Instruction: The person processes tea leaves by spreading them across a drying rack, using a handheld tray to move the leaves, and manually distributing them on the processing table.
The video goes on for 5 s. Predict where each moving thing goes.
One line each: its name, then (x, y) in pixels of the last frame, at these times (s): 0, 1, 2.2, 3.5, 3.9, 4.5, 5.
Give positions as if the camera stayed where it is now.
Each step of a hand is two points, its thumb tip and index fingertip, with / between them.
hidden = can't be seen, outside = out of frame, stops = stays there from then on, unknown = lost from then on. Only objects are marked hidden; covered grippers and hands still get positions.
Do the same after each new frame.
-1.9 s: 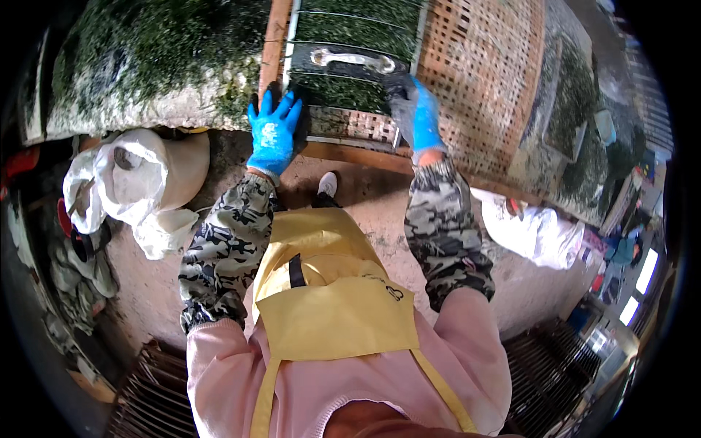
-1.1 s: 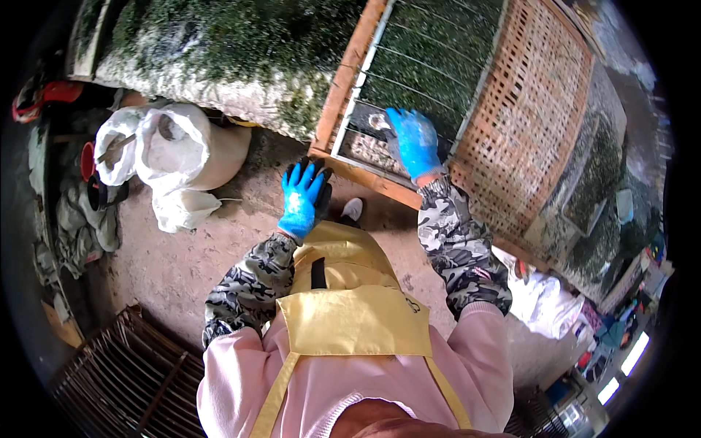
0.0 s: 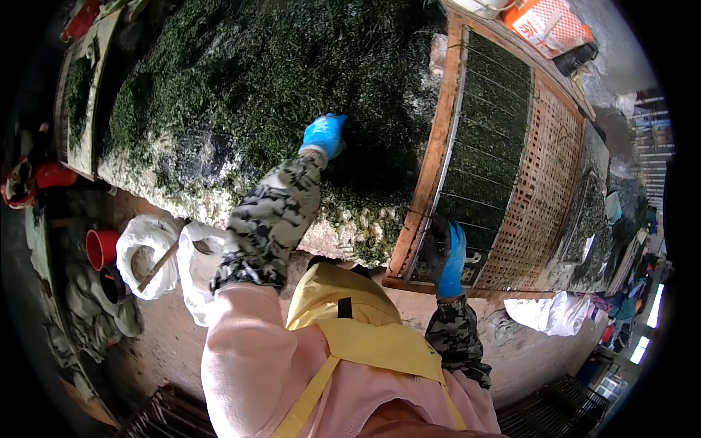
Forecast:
bunch of long green leaf strands: (334, 118) (306, 22) (307, 153) outside (387, 71) (339, 162) (409, 295)
left hand: (336, 132)/(341, 118) outside (293, 144)/(282, 123) (303, 131)/(305, 125) (236, 130)/(234, 114) (333, 220)/(367, 220) (399, 293)/(410, 265)
right hand: (431, 232)/(437, 217) (406, 104)/(428, 61) (343, 178)/(328, 175) (537, 24)/outside (388, 15)/(371, 11) (360, 152)/(355, 173) (429, 298)/(416, 292)

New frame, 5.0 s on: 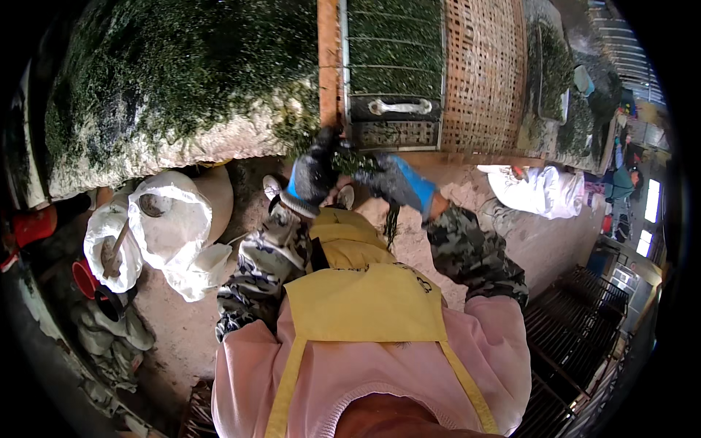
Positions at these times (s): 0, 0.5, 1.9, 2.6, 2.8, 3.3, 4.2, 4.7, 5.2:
bunch of long green leaf strands: (353, 164) (343, 137) (404, 132) (372, 144) (366, 146) (391, 137) (381, 128) (391, 132) (394, 134)
handful of chopped green and white leaves: hidden hidden hidden (539, 85) (549, 88) (566, 93) (376, 126) (395, 128) (393, 132)
left hand: (342, 168)/(340, 129) (311, 146)/(306, 137) (365, 158)/(367, 137) (339, 164)/(336, 148) (329, 164)/(331, 151) (359, 160)/(359, 139) (361, 163)/(360, 143) (393, 163)/(396, 145) (372, 170)/(370, 151)
right hand: (376, 159)/(361, 159) (392, 140)/(380, 137) (408, 122)/(403, 120) (544, 81)/(542, 77) (554, 85)/(555, 80) (569, 97)/(568, 87) (379, 131)/(387, 118) (418, 128)/(420, 115) (427, 138)/(423, 131)

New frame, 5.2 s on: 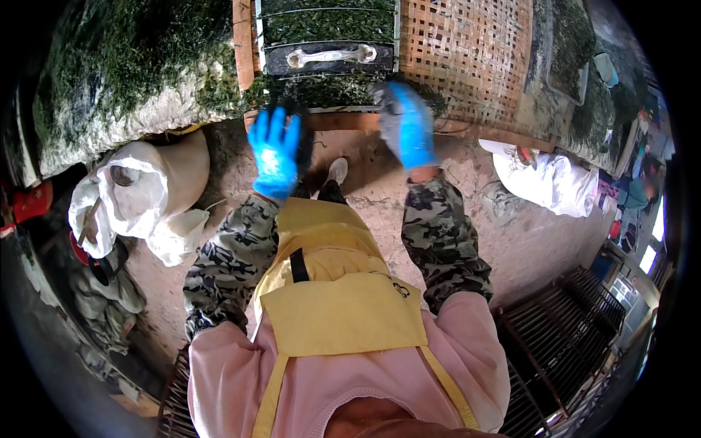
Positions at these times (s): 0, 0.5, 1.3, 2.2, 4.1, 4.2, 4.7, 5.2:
left hand: (308, 137)/(302, 114) (317, 131)/(311, 106) (382, 125)/(381, 100) (322, 107)/(333, 92) (256, 88)/(239, 72) (260, 88)/(242, 71) (282, 89)/(245, 66) (248, 134)/(229, 117)
right hand: (375, 96)/(370, 88) (384, 71)/(372, 66) (401, 103)/(405, 76) (371, 82)/(375, 74) (290, 117)/(290, 97) (289, 117)/(289, 96) (337, 115)/(334, 89) (319, 116)/(316, 96)

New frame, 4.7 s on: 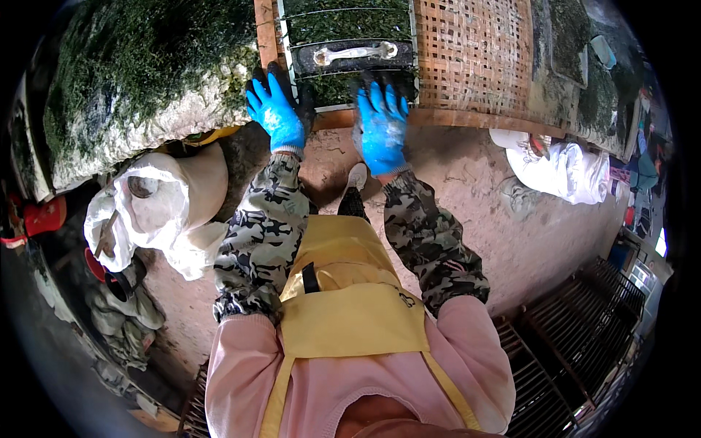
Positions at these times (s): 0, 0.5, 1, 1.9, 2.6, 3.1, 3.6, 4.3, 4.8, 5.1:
dark pressing trowel with white handle: (354, 54) (354, 54) (339, 80) (371, 72) (503, 68) (535, 69) (569, 49) stops
left hand: (306, 90)/(268, 68) (275, 133)/(256, 116) (267, 179)/(258, 167) (317, 132)/(294, 122) (307, 92)/(311, 98) (329, 114)/(319, 98) (273, 125)/(262, 113) (284, 100)/(286, 98) (291, 88)/(289, 93) (288, 87)/(283, 94)
right hand: (362, 111)/(358, 86) (346, 112)/(342, 93) (363, 78)/(353, 67) (390, 81)/(386, 62) (508, 84)/(512, 76) (545, 81)/(550, 79) (558, 41)/(549, 33) (420, 91)/(410, 100) (440, 97)/(424, 110) (413, 114)/(383, 126)

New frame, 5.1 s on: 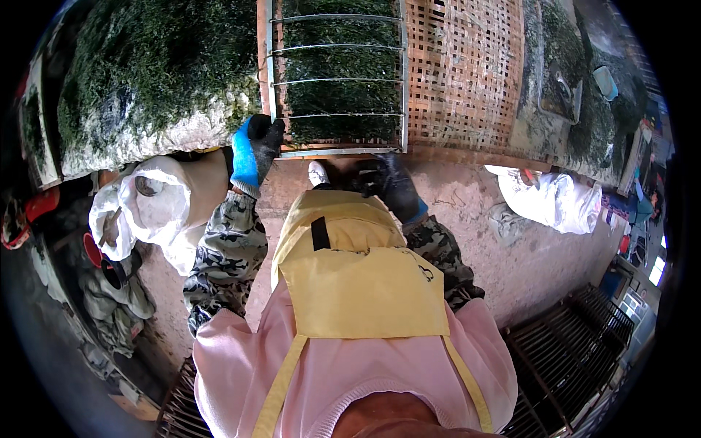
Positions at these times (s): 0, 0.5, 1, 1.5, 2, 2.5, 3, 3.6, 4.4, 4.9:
metal ladder-like grid frame: (338, 55) (339, 55) (327, 32) hidden outside outside (446, 0) (447, 12) outside outside
clear tray of chopped leaves: (561, 66) (561, 66) (561, 66) (561, 66) (561, 66) (561, 66) (561, 66) (561, 66) (565, 63) (547, 56)
grey rectangular board: (550, 70) (550, 70) (550, 70) (550, 70) (550, 70) (550, 70) (550, 70) (550, 70) (559, 66) (541, 59)
left hand: (282, 122)/(278, 127) (310, 148)/(289, 120) (338, 112)/(343, 83) (342, 130)/(349, 83) (244, 66)/(291, 44) (437, 103)/(404, 31) (393, 112)/(398, 91) (468, 93)/(479, 63) (527, 44)/(526, 56) outside/(495, 1)
right hand: (392, 152)/(364, 161) (382, 148)/(354, 150) (401, 182)/(371, 156) unknown

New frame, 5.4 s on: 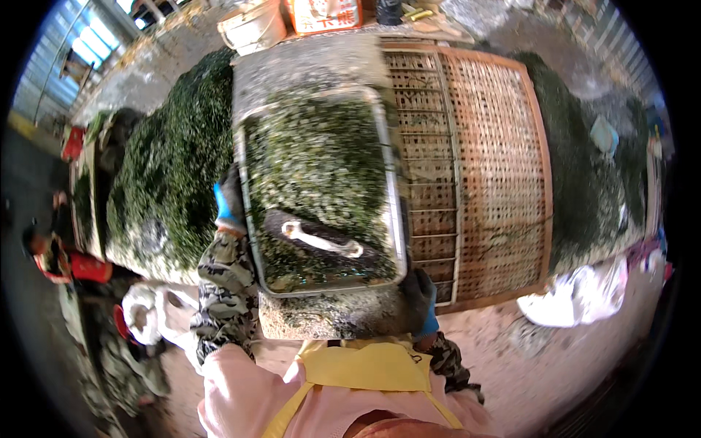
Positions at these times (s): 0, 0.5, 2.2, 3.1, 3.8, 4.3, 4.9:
dark pressing trowel with white handle: (321, 241) (245, 242) (281, 234) (281, 234) (281, 234) (281, 234) hidden
metal ladder-like grid frame: (425, 164) (425, 164) (441, 174) (523, 160) stops
clear tray of chopped leaves: (320, 188) (247, 198) (281, 186) stops
grey rectangular board: (320, 188) (251, 192) (283, 183) stops
loose clump of dark green leaves: hidden hidden hidden (564, 193) (572, 159) (542, 152) (548, 156)
left hand: (234, 166)/(243, 163) (179, 183)/(189, 179) (399, 199)/(394, 176) (541, 208)/(551, 189) (550, 175)/(546, 144) (523, 167)/(531, 170) (543, 176)/(535, 170)
right hand: (412, 275)/(405, 276) (329, 278)/(325, 270) (526, 241)/(536, 223) (568, 208)/(580, 188) (587, 180)/(596, 173) (561, 166)/(554, 160) (563, 189)/(555, 181)

